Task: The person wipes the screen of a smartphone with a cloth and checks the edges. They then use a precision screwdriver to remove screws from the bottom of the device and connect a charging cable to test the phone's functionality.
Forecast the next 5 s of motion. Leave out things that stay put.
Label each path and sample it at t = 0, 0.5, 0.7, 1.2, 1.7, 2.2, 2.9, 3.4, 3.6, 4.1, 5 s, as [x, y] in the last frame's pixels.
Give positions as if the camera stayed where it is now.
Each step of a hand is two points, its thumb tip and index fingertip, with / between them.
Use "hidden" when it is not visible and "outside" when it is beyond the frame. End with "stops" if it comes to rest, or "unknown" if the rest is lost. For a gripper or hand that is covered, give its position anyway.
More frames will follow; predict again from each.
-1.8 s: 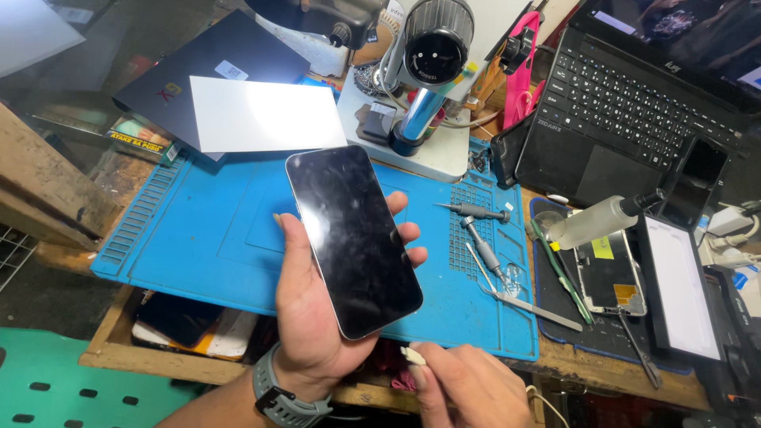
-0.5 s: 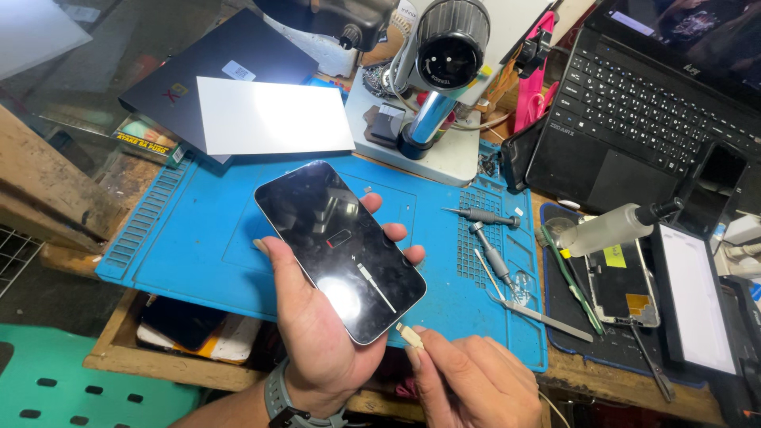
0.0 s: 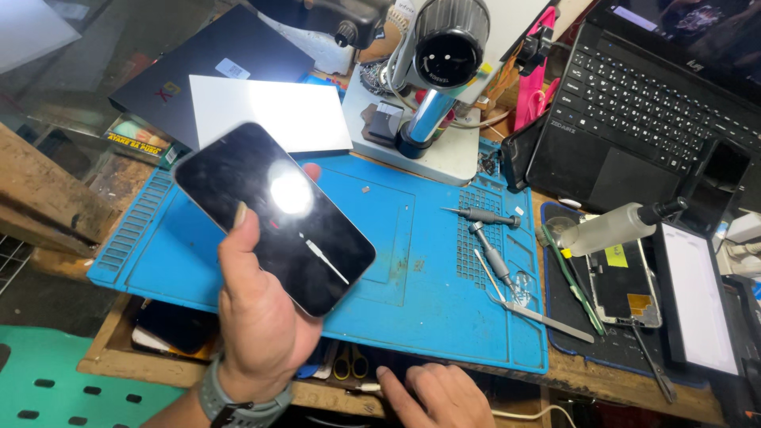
black smartphone: [274, 219] [296, 229] [286, 228] [257, 250] [318, 256] [324, 259] [332, 290] [351, 295] [353, 297] [353, 314] [348, 247]
white charging cable: [373, 388] [439, 416] stops
left hand: [240, 209]/[295, 173] [308, 252]/[298, 219] [290, 249]/[263, 188] [260, 300]/[213, 183] [316, 307]/[276, 197] [321, 306]/[297, 201] [334, 319]/[324, 279] [343, 318]/[334, 295] [342, 318]/[333, 295] [325, 362]/[310, 257] [329, 293]/[342, 205]
right hand: [393, 393]/[384, 373] [401, 398]/[412, 370] [433, 422]/[434, 380] [445, 233]/[450, 222] [400, 212]/[405, 207] [409, 222]/[412, 200] [388, 302]/[377, 275] [378, 314]/[375, 286] [379, 317]/[378, 286] [415, 344]/[403, 323] [451, 290]/[474, 254]

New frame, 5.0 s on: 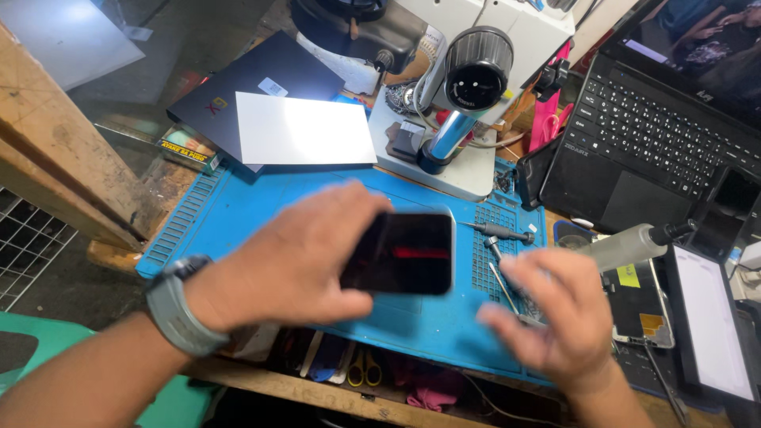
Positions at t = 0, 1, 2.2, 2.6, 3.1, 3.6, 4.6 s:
black smartphone: [386, 253] [364, 188] [366, 182] [440, 217] [460, 236] [420, 163] [461, 280]
left hand: [366, 295]/[383, 214] [372, 232]/[370, 137] [368, 216]/[381, 129] [396, 239]/[488, 190] [436, 248]/[515, 211] [440, 184]/[475, 143] [437, 294]/[499, 255]
right hand: [479, 301]/[503, 268] [420, 225]/[435, 228] [453, 208]/[460, 206] [534, 208]/[535, 209] [523, 256]/[540, 246] [546, 255]/[557, 241] [489, 277]/[508, 274]

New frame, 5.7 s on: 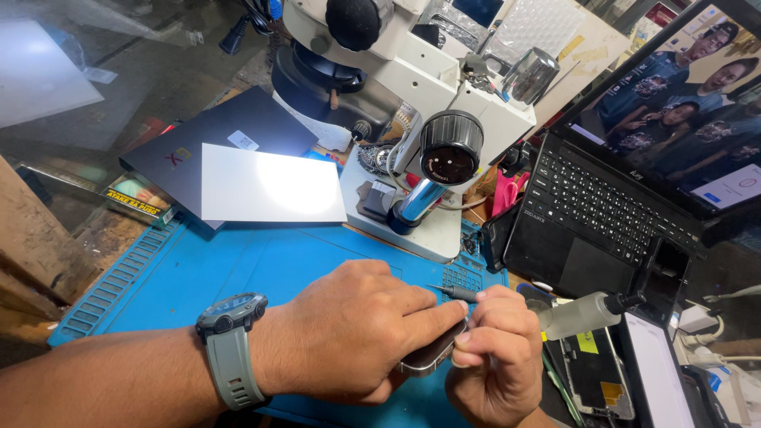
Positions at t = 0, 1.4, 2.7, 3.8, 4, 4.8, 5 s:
black smartphone: [428, 351] [419, 261] [420, 287] [411, 302] [409, 304] [402, 298] [400, 300]
left hand: [396, 366]/[461, 313] [433, 288]/[449, 236] [439, 354]/[466, 268] [439, 362]/[463, 275] [436, 364]/[462, 277] [430, 348]/[455, 269] [430, 347]/[453, 272]
right hand: [453, 341]/[466, 336] [401, 291]/[398, 284] [495, 293]/[489, 292] [467, 308]/[454, 305] [465, 309]/[456, 306] [468, 300]/[442, 300] [457, 298]/[441, 297]

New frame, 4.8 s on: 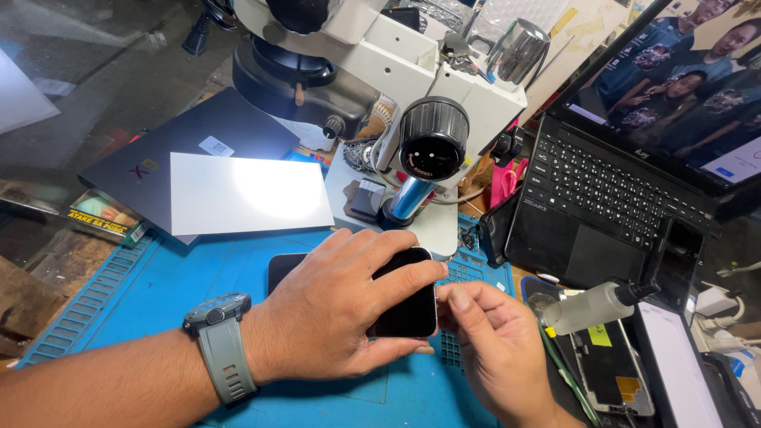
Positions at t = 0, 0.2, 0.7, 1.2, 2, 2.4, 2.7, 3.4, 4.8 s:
black smartphone: [386, 303] [384, 306] [382, 295] [361, 295] [359, 295] [357, 293] [360, 288] [384, 300] [400, 330]
gray precision screwdriver: [477, 290] [477, 290] [477, 290] [464, 288] [505, 274] [501, 273] [514, 246] [542, 256] [542, 325]
left hand: [421, 356]/[441, 269] [420, 354]/[439, 272] [414, 345]/[426, 238] [375, 344]/[407, 258] [373, 343]/[402, 261] [370, 342]/[402, 259] [377, 336]/[403, 242] [409, 362]/[432, 251] [424, 393]/[448, 276]
right hand: [462, 298]/[435, 300] [451, 297]/[434, 297] [498, 257]/[470, 258] [492, 299]/[491, 276] [501, 282]/[508, 268] [496, 275]/[505, 266] [545, 257]/[558, 258] [580, 238]/[560, 226] [540, 326]/[626, 299]

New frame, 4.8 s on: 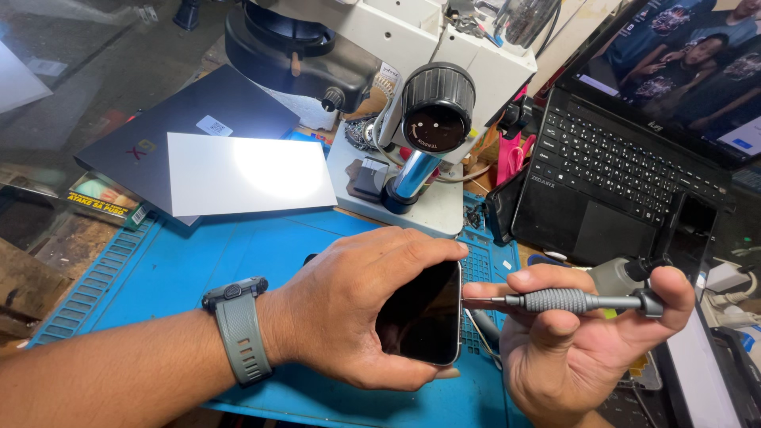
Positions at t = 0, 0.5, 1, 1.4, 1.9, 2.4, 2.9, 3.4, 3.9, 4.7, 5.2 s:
gray precision screwdriver: [561, 302] [558, 300] [560, 301] [555, 297] [554, 285] [554, 287] [554, 290] [553, 289] [556, 292] [554, 290] [553, 285]
right hand: [554, 305]/[645, 277] [556, 307]/[643, 277] [543, 308]/[632, 274] [545, 308]/[630, 263] [554, 299]/[623, 253] [554, 296]/[621, 258] [553, 302]/[618, 262] [552, 302]/[619, 264] [547, 292]/[633, 256] [542, 294]/[627, 257] [548, 290]/[624, 255]

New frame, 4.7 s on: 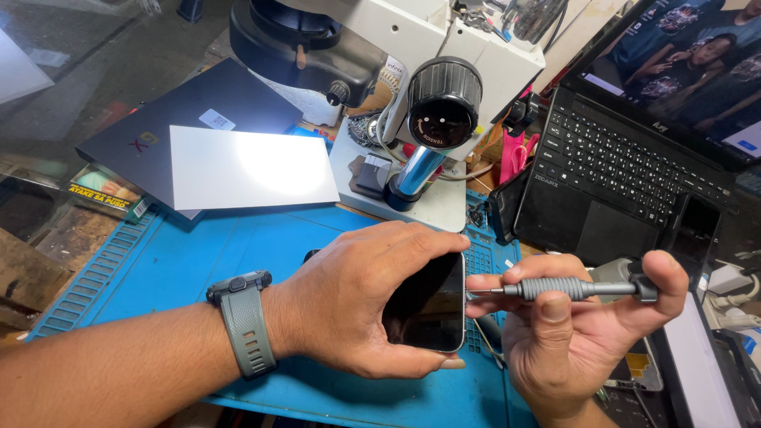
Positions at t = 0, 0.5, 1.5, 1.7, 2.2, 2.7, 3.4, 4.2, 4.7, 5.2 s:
gray precision screwdriver: [559, 289] [558, 284] [554, 282] [553, 280] [552, 280] [555, 280] [552, 279] [553, 281] [550, 275] [549, 272]
right hand: [547, 292]/[633, 256] [553, 288]/[630, 254] [544, 283]/[619, 252] [542, 282]/[620, 249] [543, 283]/[624, 247] [547, 286]/[634, 240] [534, 279]/[626, 244] [531, 275]/[623, 242] [545, 281]/[617, 239] [543, 279]/[609, 237]

